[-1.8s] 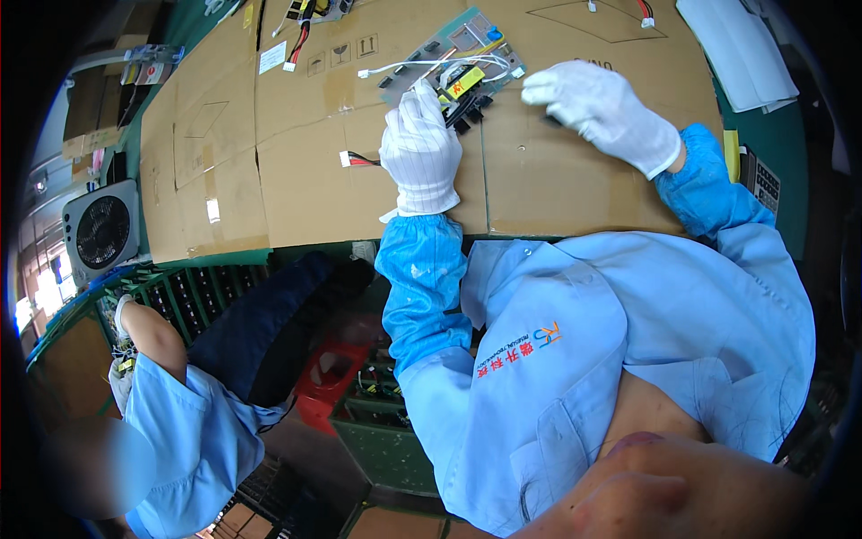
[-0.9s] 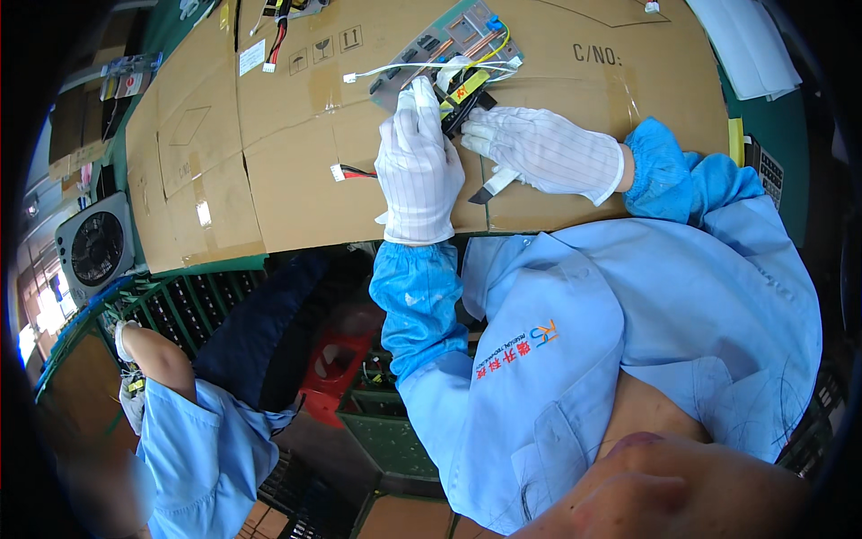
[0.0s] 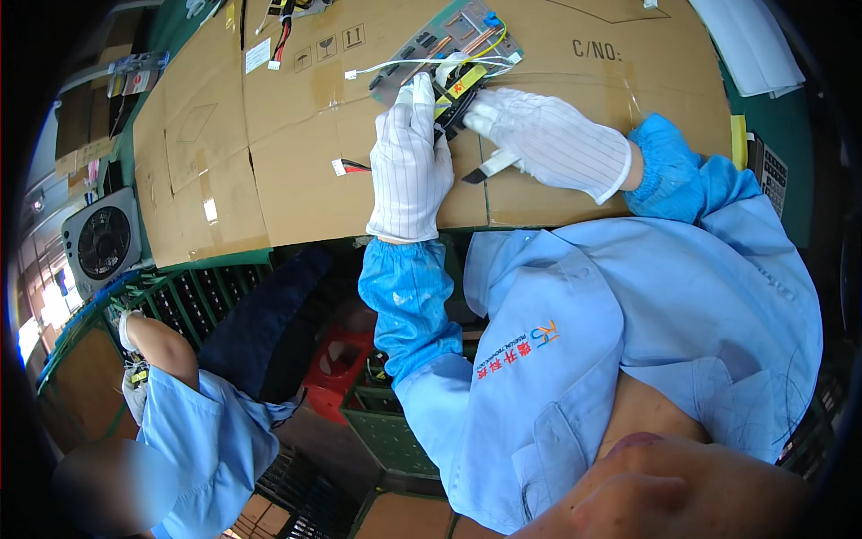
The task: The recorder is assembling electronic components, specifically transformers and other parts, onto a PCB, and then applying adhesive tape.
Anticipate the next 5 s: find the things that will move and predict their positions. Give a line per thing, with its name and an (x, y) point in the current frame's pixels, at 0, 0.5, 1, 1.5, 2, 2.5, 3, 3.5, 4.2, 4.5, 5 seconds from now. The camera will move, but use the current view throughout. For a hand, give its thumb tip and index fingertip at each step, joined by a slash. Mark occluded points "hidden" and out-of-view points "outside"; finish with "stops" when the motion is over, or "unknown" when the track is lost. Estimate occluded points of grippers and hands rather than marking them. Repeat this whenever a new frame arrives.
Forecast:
circuit board with yellow transformers and wires: (448, 70) (452, 68) (428, 71) (399, 77) (416, 78) (405, 79) stops
blade with white wrapped handle: (492, 166) (512, 160) (545, 79) (505, 97) (484, 124) (477, 128) stops
left hand: (431, 136)/(422, 76) (435, 134)/(428, 71) (434, 131)/(400, 80) (428, 133)/(375, 91) (445, 147)/(403, 88) (426, 143)/(387, 88) stops
right hand: (515, 147)/(470, 114) (541, 158)/(511, 136) (554, 98)/(545, 68) (520, 107)/(502, 81) (501, 130)/(489, 111) (493, 133)/(477, 116) (490, 135)/(489, 122) (489, 131)/(481, 119) stops

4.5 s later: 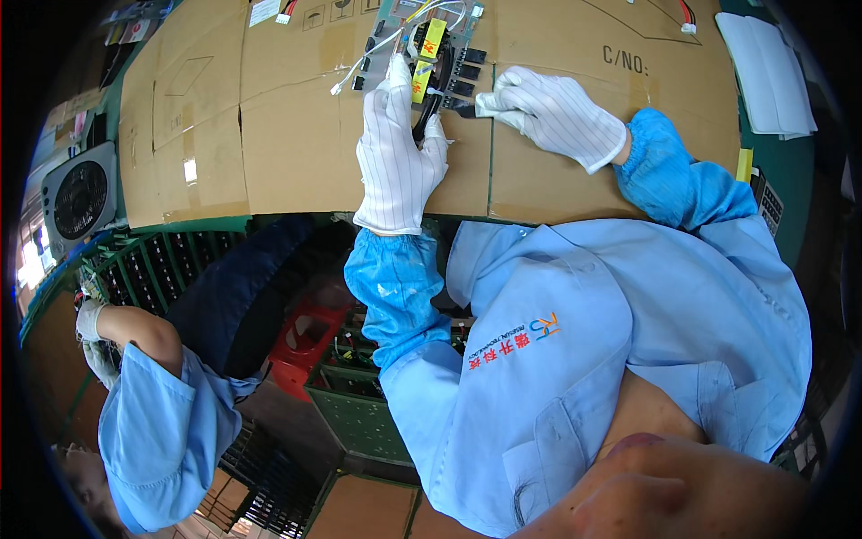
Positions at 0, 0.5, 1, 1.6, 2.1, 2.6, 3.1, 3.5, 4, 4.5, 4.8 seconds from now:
blade with white wrapped handle: (483, 110) (487, 115) (487, 114) (485, 113) (489, 114) (494, 106) (491, 114) (490, 112) (489, 110) (508, 109) (516, 108)
right hand: (499, 119)/(490, 101) (501, 122)/(492, 108) (499, 120)/(490, 104) (498, 119)/(488, 101) (503, 122)/(493, 107) (507, 114)/(500, 102) (502, 123)/(504, 108) (502, 121)/(493, 105) (501, 117)/(490, 103) (526, 110)/(504, 96) (552, 116)/(515, 99)

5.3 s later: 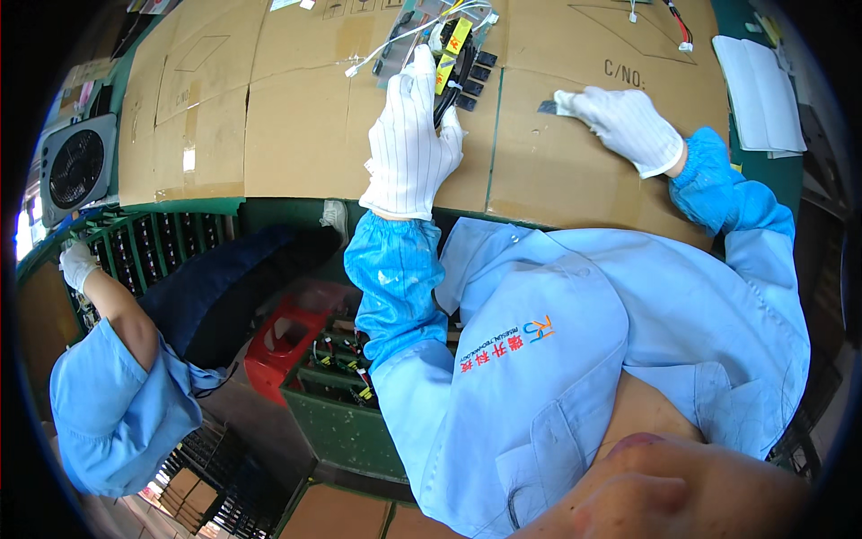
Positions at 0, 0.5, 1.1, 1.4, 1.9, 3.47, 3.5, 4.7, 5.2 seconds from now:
blade with white wrapped handle: (564, 108) (524, 93) (560, 105) (563, 102) (545, 98) (487, 114) (487, 122) (493, 109) (496, 107)
left hand: (445, 112)/(428, 44) (444, 115)/(428, 46) (445, 121)/(429, 51) (443, 122)/(429, 54) (449, 133)/(437, 64) (436, 123)/(419, 56) stops
right hand: (587, 117)/(566, 96) (553, 103)/(521, 86) (592, 114)/(566, 106) (585, 117)/(572, 101) (568, 115)/(554, 99) (514, 127)/(497, 115) (515, 128)/(497, 116) (519, 119)/(515, 107) (519, 120)/(511, 105)

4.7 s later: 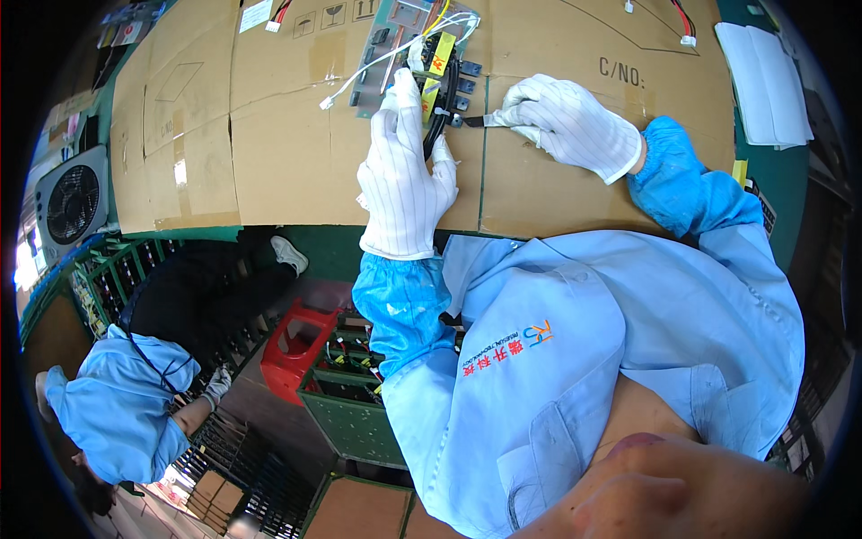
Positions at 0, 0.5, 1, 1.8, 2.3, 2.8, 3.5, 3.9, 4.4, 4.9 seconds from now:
circuit board with yellow transformers and wires: (419, 63) (417, 63) (419, 63) (421, 59) (419, 67) (448, 54) outside outside outside outside
blade with white wrapped handle: (492, 120) (494, 118) (479, 116) (511, 68) (545, 12) (471, 39) outside (457, 39) (474, 32) outside
left hand: (433, 144)/(405, 72) (434, 143)/(405, 71) (429, 140)/(402, 71) (433, 144)/(403, 73) (423, 110)/(364, 77) (526, 169)/(534, 151) outside (391, 14)/outside (429, 24)/outside outside
right hand: (519, 129)/(514, 117) (519, 130)/(509, 115) (503, 130)/(492, 121) (535, 81)/(515, 68) (542, 36)/outside (482, 70)/(498, 31) outside (482, 37)/(428, 4) (495, 19)/(469, 10) outside

